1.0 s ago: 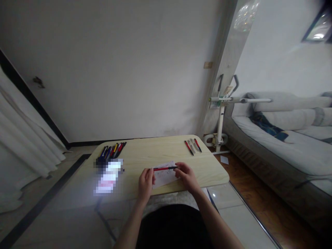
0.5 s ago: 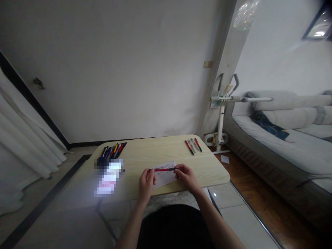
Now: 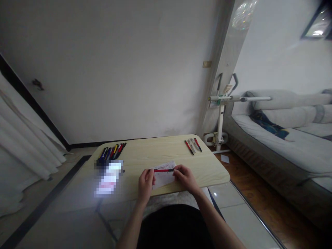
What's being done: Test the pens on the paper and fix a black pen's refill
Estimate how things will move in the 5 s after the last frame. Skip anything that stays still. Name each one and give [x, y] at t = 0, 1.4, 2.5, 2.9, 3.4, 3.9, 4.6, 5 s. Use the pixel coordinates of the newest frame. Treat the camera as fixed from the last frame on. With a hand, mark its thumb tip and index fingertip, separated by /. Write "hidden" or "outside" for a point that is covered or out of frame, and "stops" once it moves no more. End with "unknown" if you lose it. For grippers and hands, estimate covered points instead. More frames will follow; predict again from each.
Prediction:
red pen with dark grip: [163, 170] [161, 170] [159, 171] [149, 168] [145, 177] [143, 179] [152, 182] [152, 178]
left hand: [154, 171]/[154, 177] [152, 170]/[148, 169] [150, 168]/[147, 166] [140, 158]/[144, 155] [135, 163]/[140, 165] [128, 164]/[135, 168] [141, 163]/[142, 174] [143, 164]/[144, 171]
right hand: [175, 171]/[175, 172] [173, 174]/[172, 178] [170, 177]/[169, 177] [171, 176]/[170, 174] [172, 175]/[170, 177] [171, 178]/[168, 175] [162, 187]/[162, 200] [161, 188]/[162, 194]

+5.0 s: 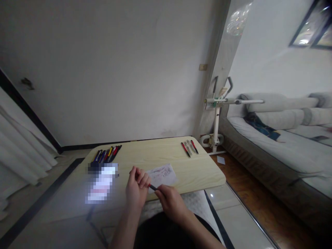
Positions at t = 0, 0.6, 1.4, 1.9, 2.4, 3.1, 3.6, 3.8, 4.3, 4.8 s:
red pen with dark grip: [147, 183] [150, 177] [182, 151] stops
black pen: [118, 151] [118, 151] [118, 151] [118, 149] [123, 154] [141, 151] [157, 175] [156, 171] [151, 176] [149, 179]
left hand: [138, 168]/[139, 176] [141, 169]/[143, 171] [141, 174]/[142, 171] [117, 155]/[116, 157] [121, 153]/[120, 155] [146, 153]/[145, 154] [161, 175]/[161, 177] [160, 172]/[161, 174] [153, 171]/[154, 181] [152, 173]/[151, 187]
right hand: [157, 193]/[158, 200] [161, 186]/[159, 185] [186, 156]/[184, 155] [184, 156]/[184, 154] [185, 157]/[184, 155] [174, 175]/[171, 174] [168, 182]/[168, 187] [166, 181]/[166, 186] [165, 179]/[165, 187] [163, 179]/[164, 189]

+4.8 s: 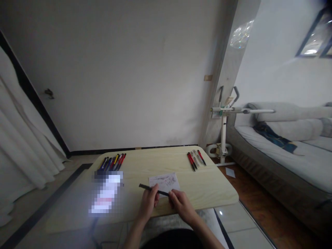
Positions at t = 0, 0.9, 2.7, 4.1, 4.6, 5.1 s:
right hand: [170, 192]/[171, 204] [170, 194]/[172, 204] [180, 193]/[172, 195] [172, 192]/[171, 201] stops

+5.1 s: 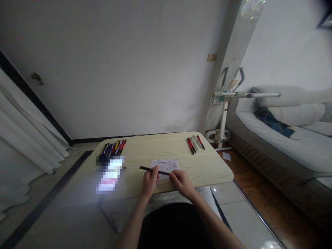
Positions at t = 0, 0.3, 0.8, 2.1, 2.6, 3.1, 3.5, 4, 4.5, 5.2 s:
right hand: [171, 174]/[172, 182] [171, 174]/[172, 182] [171, 173]/[171, 181] [170, 174]/[169, 178] [171, 174]/[169, 178] [171, 174]/[169, 176] [170, 175]/[169, 174] [171, 173]/[171, 179] [171, 174]/[169, 175] [171, 173]/[170, 179]

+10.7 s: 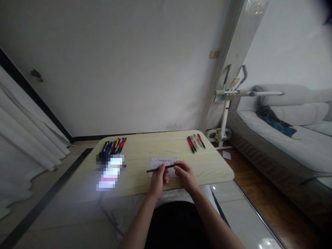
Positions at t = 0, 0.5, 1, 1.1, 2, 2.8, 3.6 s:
black pen: [163, 168] [167, 167] [172, 168] [172, 167] [170, 170] stops
left hand: [164, 165]/[167, 172] [164, 166]/[167, 168] [168, 172]/[169, 170] [168, 172]/[170, 169] [169, 175]/[171, 172] stops
right hand: [176, 167]/[176, 164] [180, 164]/[180, 165] [181, 163]/[181, 162] [181, 163]/[180, 161] [175, 166]/[176, 165] [174, 167]/[175, 167] [176, 167]/[178, 175]

